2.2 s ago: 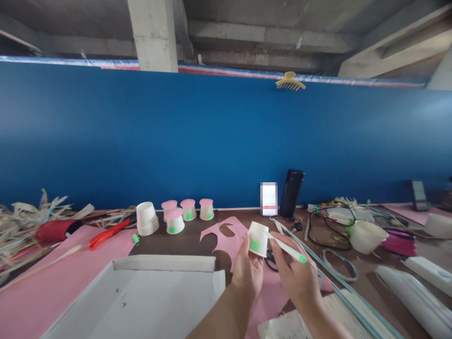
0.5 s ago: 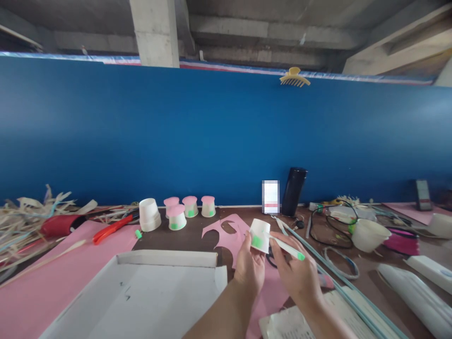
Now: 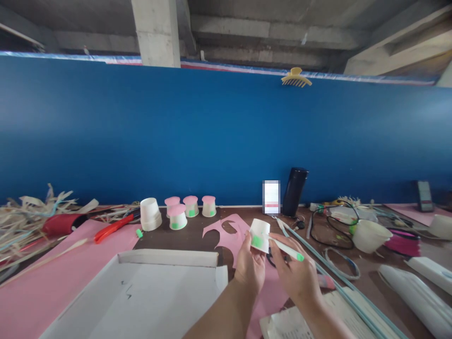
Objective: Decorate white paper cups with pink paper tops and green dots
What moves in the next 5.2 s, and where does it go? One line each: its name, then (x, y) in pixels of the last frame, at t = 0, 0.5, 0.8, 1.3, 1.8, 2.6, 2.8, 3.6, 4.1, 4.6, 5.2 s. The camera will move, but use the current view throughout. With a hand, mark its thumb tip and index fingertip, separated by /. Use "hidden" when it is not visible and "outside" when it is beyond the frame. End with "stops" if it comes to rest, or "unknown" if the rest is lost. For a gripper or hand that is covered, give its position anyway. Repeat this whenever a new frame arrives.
white marker with green end: (287, 249) (296, 247) (295, 246) (296, 246) (295, 246) (294, 246) (294, 246) (293, 245) (292, 245) (291, 246) (288, 249)
right hand: (274, 244)/(270, 237) (282, 242)/(279, 234) (283, 240)/(279, 233) (283, 241)/(279, 233) (281, 240)/(278, 233) (281, 241)/(277, 233) (281, 240)/(277, 233) (281, 240)/(278, 233) (281, 241)/(278, 233) (279, 241)/(275, 235) (276, 244)/(272, 238)

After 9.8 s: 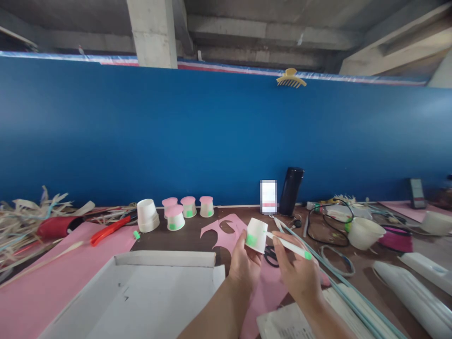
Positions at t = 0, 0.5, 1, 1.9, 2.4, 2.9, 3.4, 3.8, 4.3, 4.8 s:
white paper cup with green marks: (256, 235) (258, 237) (259, 237) (256, 236) (255, 236) (253, 231) (255, 228) (258, 227) (260, 227) (252, 227)
white marker with green end: (290, 246) (292, 246) (291, 246) (286, 248) (290, 248) (294, 242) (283, 247) (286, 247) (290, 246) (301, 236)
left hand: (244, 230)/(247, 229) (247, 230)/(250, 230) (247, 230)/(250, 230) (246, 230)/(248, 228) (243, 230)/(246, 229) (243, 228)/(245, 225) (245, 224)/(254, 223) (250, 225)/(267, 230) (247, 226)/(265, 241) (246, 227)/(249, 230)
right hand: (277, 241)/(274, 234) (279, 240)/(276, 232) (278, 240)/(274, 233) (273, 244)/(270, 236) (275, 243)/(273, 236) (282, 231)/(282, 231) (265, 238)/(267, 242) unknown

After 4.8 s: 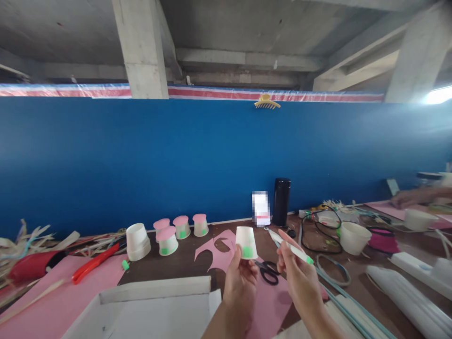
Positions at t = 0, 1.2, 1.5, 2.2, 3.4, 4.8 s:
white paper cup with green marks: (246, 243) (257, 250) (257, 249) (258, 250) (257, 250) (254, 249)
white marker with green end: (292, 248) (287, 256) (286, 257) (286, 256) (288, 255) (282, 259)
left hand: (239, 244)/(243, 247) (255, 249)/(259, 255) (255, 249)/(260, 257) (254, 250)/(260, 258) (252, 248)/(256, 254) (249, 248)/(254, 253)
right hand: (279, 244)/(278, 236) (273, 252)/(269, 242) (274, 252)/(269, 242) (274, 251)/(269, 241) (275, 251)/(271, 243) (269, 256)/(266, 251)

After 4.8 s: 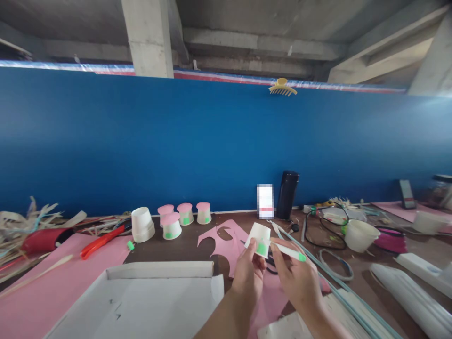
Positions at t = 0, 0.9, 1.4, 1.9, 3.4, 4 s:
white marker with green end: (287, 250) (297, 250) (295, 250) (294, 249) (288, 251) (290, 250)
right hand: (275, 247)/(271, 242) (283, 245)/(279, 236) (282, 244)/(277, 237) (280, 244)/(275, 236) (274, 246)/(271, 242) (278, 247)/(274, 240)

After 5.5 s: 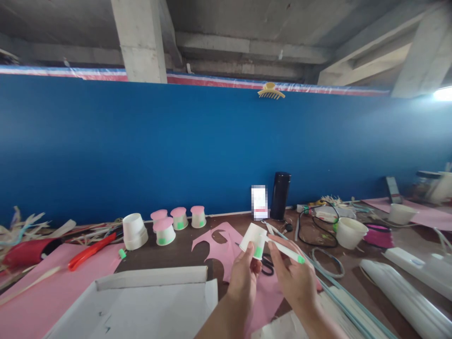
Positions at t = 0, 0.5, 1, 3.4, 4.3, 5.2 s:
white marker with green end: (285, 250) (284, 250) (280, 252) (288, 249) (278, 246) (274, 247)
right hand: (273, 246)/(270, 238) (271, 246)/(268, 239) (267, 248)/(264, 244) (273, 244)/(271, 238) (267, 242)/(264, 234) (263, 244)/(259, 236)

